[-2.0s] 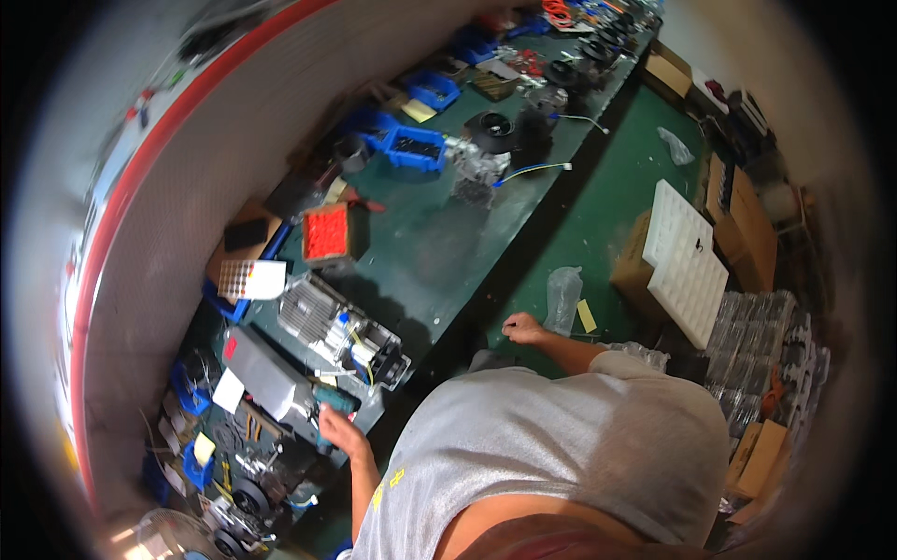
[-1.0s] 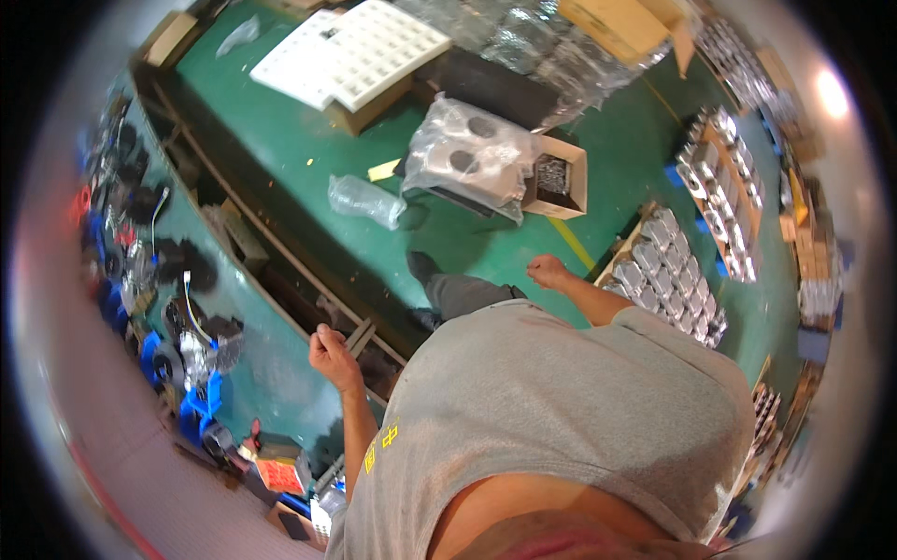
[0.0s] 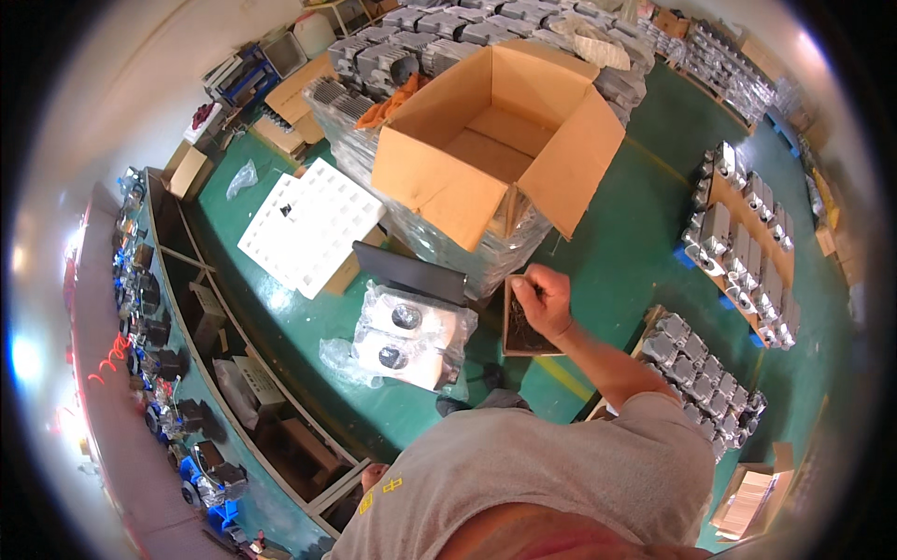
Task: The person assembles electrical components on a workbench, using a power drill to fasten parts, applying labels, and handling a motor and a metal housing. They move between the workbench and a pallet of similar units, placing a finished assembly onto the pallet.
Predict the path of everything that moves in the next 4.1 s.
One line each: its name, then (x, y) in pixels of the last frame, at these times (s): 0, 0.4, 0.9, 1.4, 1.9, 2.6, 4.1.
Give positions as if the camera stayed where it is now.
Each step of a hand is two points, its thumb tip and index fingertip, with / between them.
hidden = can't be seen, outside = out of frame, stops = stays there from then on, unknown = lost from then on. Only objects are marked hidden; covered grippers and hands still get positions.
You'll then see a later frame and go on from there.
large open cardboard box: (498, 137) (498, 137) (509, 149) (514, 162) (541, 171) (581, 208) (579, 236)
left hand: (387, 464)/(389, 468) (387, 457)/(390, 463) (388, 450)/(394, 454) (365, 346)/(367, 344) (498, 229)/(501, 221) (504, 238)/(502, 234) (461, 226)/(462, 222)
right hand: (515, 280)/(534, 293) (534, 220)/(528, 221) (565, 225)/(563, 208) (561, 256)/(561, 232) (554, 301)/(543, 283) (577, 334)/(585, 310) (583, 327)/(596, 300)

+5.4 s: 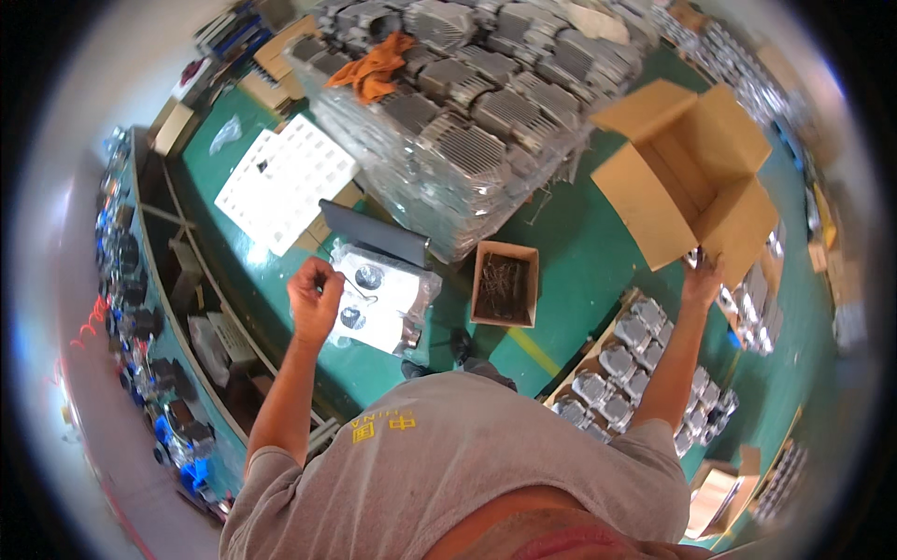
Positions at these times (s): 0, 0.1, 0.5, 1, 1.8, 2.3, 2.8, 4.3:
large open cardboard box: (690, 171) (670, 174) (597, 226) stops
thin bent wire hook: (357, 290) (350, 314) (335, 381) (311, 484) outside (413, 541) (403, 523) outside
left hand: (338, 275)/(331, 283) (336, 303)/(333, 309) (332, 377)/(331, 383) (306, 485)/(310, 488) (347, 553)/(354, 549) (421, 534)/(426, 529) (408, 517)/(408, 513) outside
right hand: (719, 256)/(712, 245) (681, 247)/(676, 247) (406, 340)/(400, 335) (318, 475)/(323, 473) (279, 525)/(279, 522) (252, 553)/(242, 552) (264, 559)/(247, 556) outside

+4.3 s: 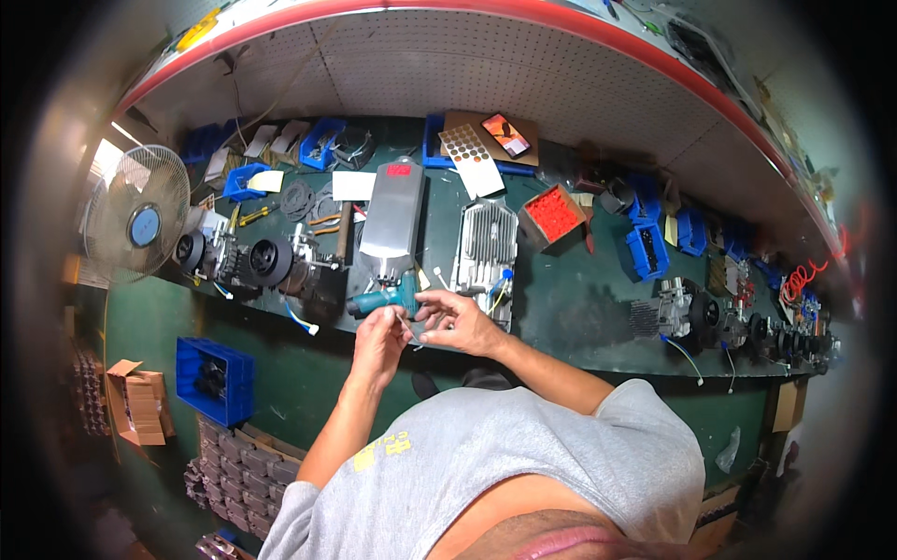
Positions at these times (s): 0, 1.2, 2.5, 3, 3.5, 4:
thin bent wire hook: (411, 333) (443, 353) (548, 307) (473, 318) (509, 322) (540, 326)
left hand: (389, 309)/(400, 312) (419, 360)/(428, 365) (382, 407)/(379, 414) (376, 409)/(375, 412) (363, 437)/(364, 439) (365, 391)/(364, 398)
right hand: (426, 331)/(419, 300) (456, 342)/(447, 335) (536, 317)/(531, 318) (480, 320)/(477, 321) (441, 330)/(438, 328) (534, 339)/(531, 339)

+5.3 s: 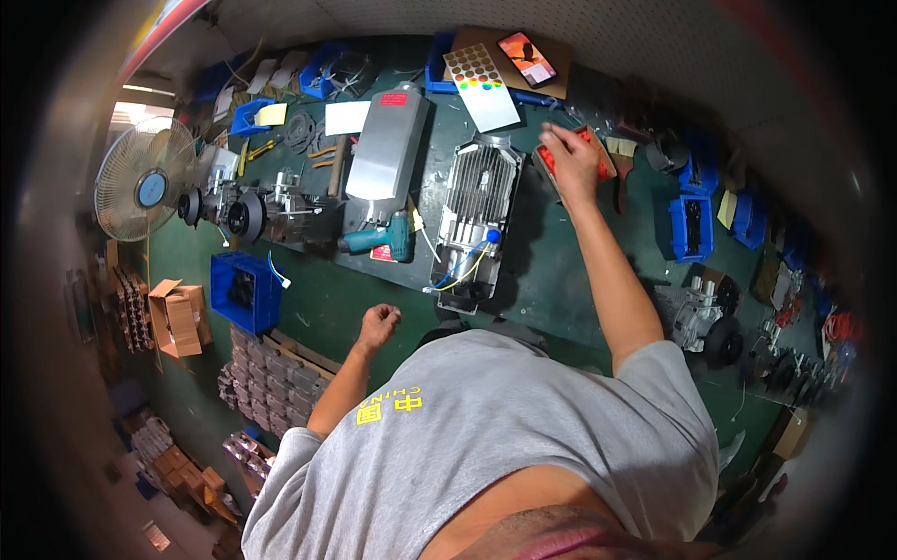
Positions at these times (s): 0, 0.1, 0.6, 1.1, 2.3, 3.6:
thin bent wire hook: (551, 115) (541, 110) (508, 110) (497, 104) hidden hidden
left hand: (398, 312)/(398, 319) (398, 317)/(398, 324) (396, 331)/(396, 338) (399, 329)/(399, 335) (377, 303)/(373, 307) (364, 324)/(367, 327)
right hand: (545, 136)/(545, 127) (532, 127)/(532, 118) (502, 126)/(501, 119) (492, 126)/(491, 118) (503, 192)/(489, 184) (340, 151)/(334, 144)

